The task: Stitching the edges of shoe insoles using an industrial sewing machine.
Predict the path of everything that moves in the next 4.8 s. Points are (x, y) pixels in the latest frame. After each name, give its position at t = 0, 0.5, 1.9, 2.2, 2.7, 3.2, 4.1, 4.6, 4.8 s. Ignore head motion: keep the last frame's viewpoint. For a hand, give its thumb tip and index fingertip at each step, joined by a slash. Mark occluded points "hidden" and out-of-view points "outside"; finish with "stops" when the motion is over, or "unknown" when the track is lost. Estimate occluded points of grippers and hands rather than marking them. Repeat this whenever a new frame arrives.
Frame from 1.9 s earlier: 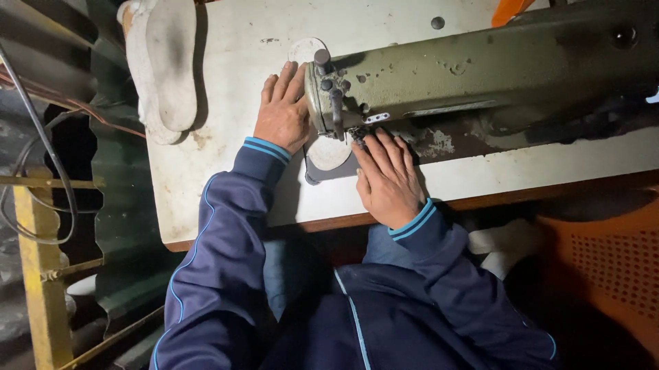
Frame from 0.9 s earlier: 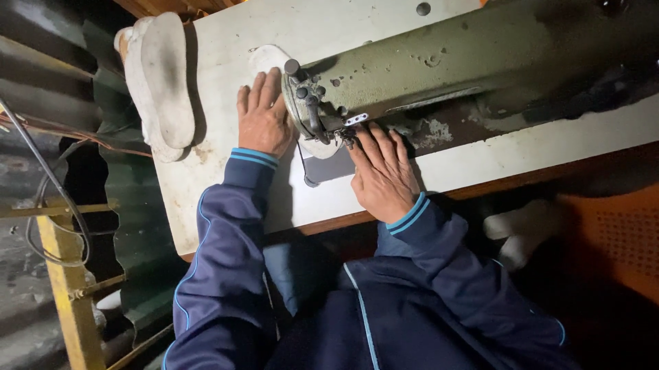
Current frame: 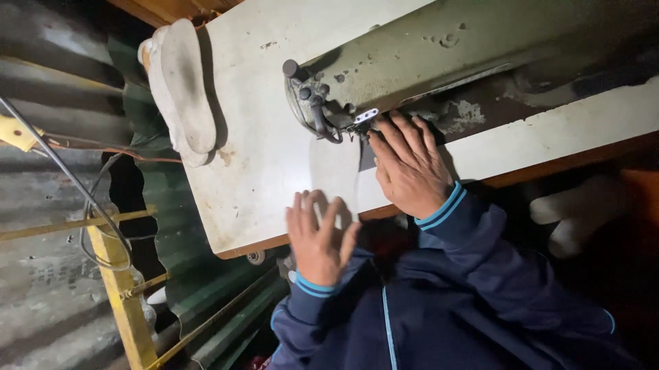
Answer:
white shoe insole: (336, 185) (350, 181) (346, 169) (345, 165) (344, 157) (341, 150) (335, 137) (335, 131) (332, 117)
left hand: (359, 222)/(339, 199) (390, 240)/(367, 201) (378, 230)/(357, 197) (374, 226)/(355, 196) (365, 217)/(351, 191) (358, 207)/(346, 183) (350, 191)/(338, 162) (345, 175)/(331, 145) (345, 172)/(330, 142)

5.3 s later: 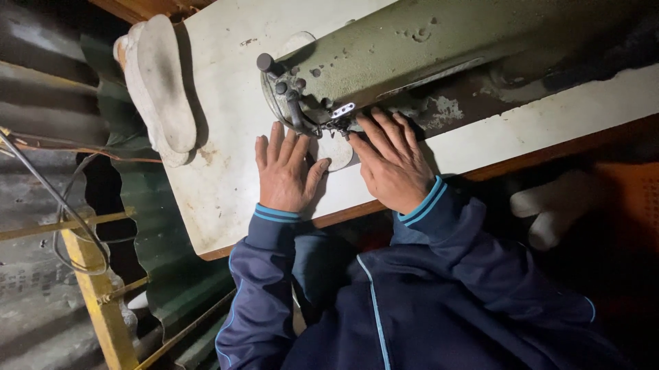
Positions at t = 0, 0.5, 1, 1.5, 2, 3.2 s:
white shoe insole: (313, 104) (315, 95) (311, 90) (297, 92) (269, 122) (344, 171)
left hand: (327, 164)/(309, 131) (299, 125)/(296, 99) (298, 108)/(289, 83) (293, 109)/(277, 84) (292, 150)/(270, 136) (372, 228)/(361, 208)

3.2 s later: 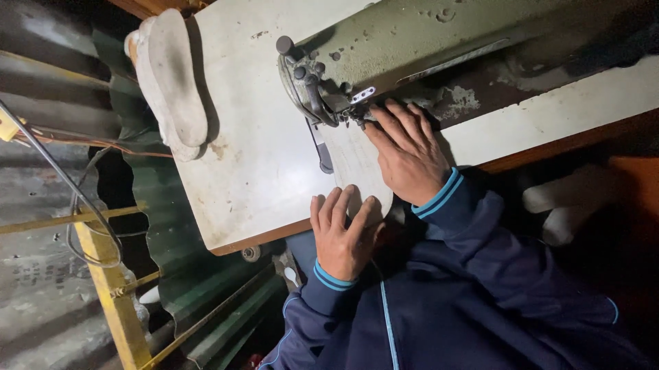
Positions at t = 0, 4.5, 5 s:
white shoe insole: (355, 162) (333, 119) (330, 103)

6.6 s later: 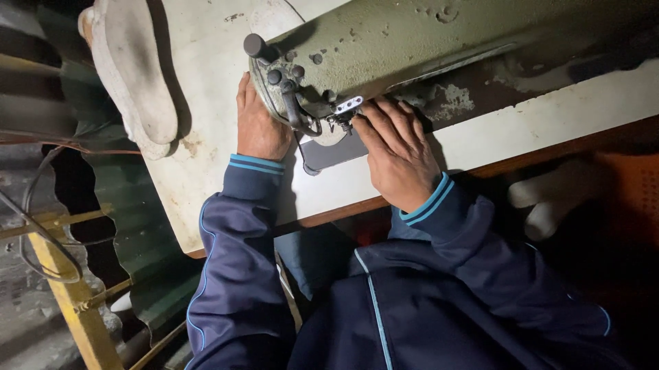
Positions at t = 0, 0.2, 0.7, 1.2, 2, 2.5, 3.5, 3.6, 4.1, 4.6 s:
white shoe insole: (303, 74) (297, 72) (262, 87) (279, 155) (329, 169) (326, 160) (325, 148) (325, 148) (322, 136) (320, 126)
left hand: (290, 98)/(286, 75) (291, 97)/(286, 74) (281, 119)/(271, 101) (298, 183)/(284, 166) (377, 236)/(359, 208) (369, 223)/(355, 201) (378, 202)/(364, 177) (381, 201)/(365, 175) (379, 192)/(359, 164) (370, 184)/(336, 158)
right hand: (373, 138)/(355, 119) (373, 141)/(355, 122) (373, 142)/(354, 125) (373, 144)/(356, 129) (370, 150)/(349, 135) (370, 149)/(347, 135) (369, 147)/(353, 132) (370, 146)/(354, 132) (370, 146)/(358, 130) (371, 147)/(358, 129)

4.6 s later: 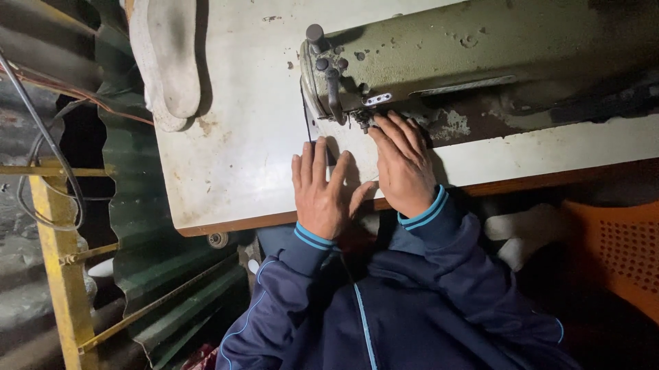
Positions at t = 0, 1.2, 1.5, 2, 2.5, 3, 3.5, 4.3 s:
white shoe insole: (338, 121) (340, 92) (343, 88) (345, 77) (341, 66) (339, 51) (337, 40) (330, 37)
left hand: (373, 182)/(346, 153) (340, 164)/(324, 139) (328, 156)/(321, 133) (319, 142)/(313, 125) (305, 94)/(299, 67) (320, 76)/(310, 40) (328, 63)/(308, 19) (312, 54)/(304, 32)
right hand: (380, 147)/(371, 130) (372, 150)/(363, 133) (365, 152)/(361, 130) stops

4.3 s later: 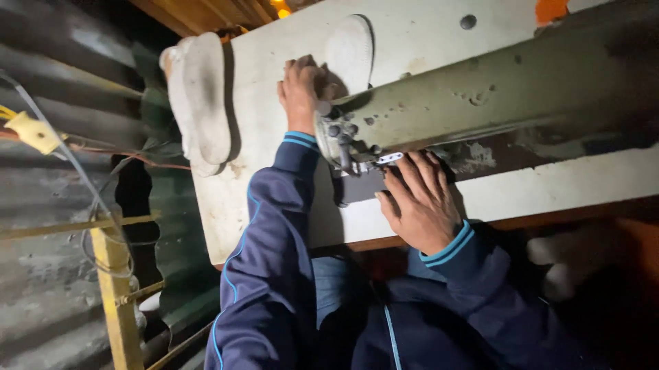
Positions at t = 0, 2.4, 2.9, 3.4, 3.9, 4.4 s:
white shoe insole: (347, 74) hidden hidden (204, 96) stops
white shoe insole: (564, 247) (611, 257) (640, 272) (635, 293) (338, 283) (337, 261)
right hand: (381, 193)/(387, 174) (521, 252)/(546, 236) (596, 269)/(594, 270) (610, 340)/(568, 297) (352, 312)/(350, 299) (416, 262)/(414, 241)

